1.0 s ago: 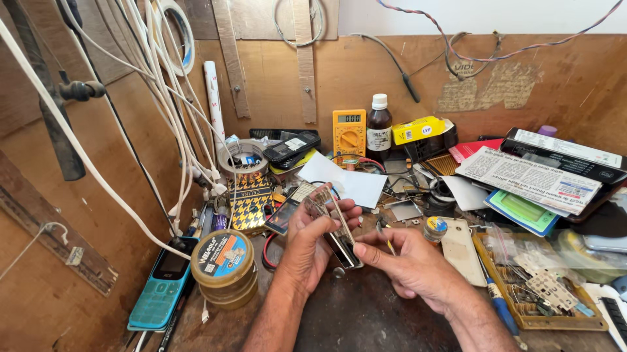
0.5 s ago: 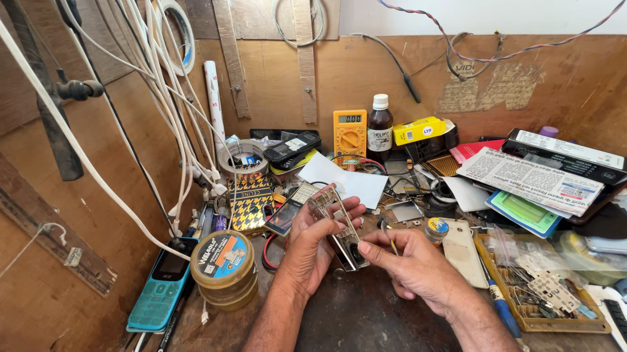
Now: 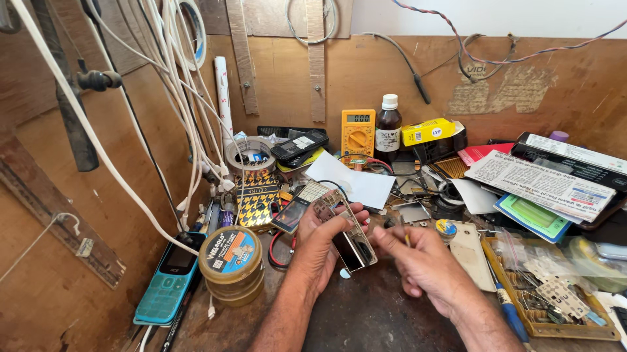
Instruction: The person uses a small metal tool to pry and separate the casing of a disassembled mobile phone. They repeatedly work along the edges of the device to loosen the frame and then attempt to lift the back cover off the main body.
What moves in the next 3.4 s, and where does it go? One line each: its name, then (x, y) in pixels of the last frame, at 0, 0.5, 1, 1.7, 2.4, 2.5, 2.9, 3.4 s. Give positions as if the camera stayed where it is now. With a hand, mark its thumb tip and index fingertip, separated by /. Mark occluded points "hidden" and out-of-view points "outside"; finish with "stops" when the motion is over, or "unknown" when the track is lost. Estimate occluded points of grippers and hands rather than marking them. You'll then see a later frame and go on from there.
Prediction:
disassembled mobile phone: (346, 231) (348, 228) (350, 229) (352, 234) (353, 234) (353, 233) (367, 219) (364, 246)
small metal pry tool with yellow band: (407, 240) (398, 246) (398, 246) (395, 246) (394, 251) (397, 247) hidden hidden
left hand: (348, 220)/(338, 192) (349, 222)/(344, 185) (350, 220)/(341, 188) (346, 206)/(338, 190) (352, 207)/(334, 187) (350, 206)/(335, 189) (338, 205)/(319, 182) (356, 257)/(352, 219)
right hand: (380, 231)/(380, 249) (374, 239)/(373, 251) (373, 240)/(363, 243) (371, 235)/(363, 243) (359, 258)/(360, 235) (361, 253)/(364, 233) (374, 235)/(378, 209) (374, 244)/(377, 228)

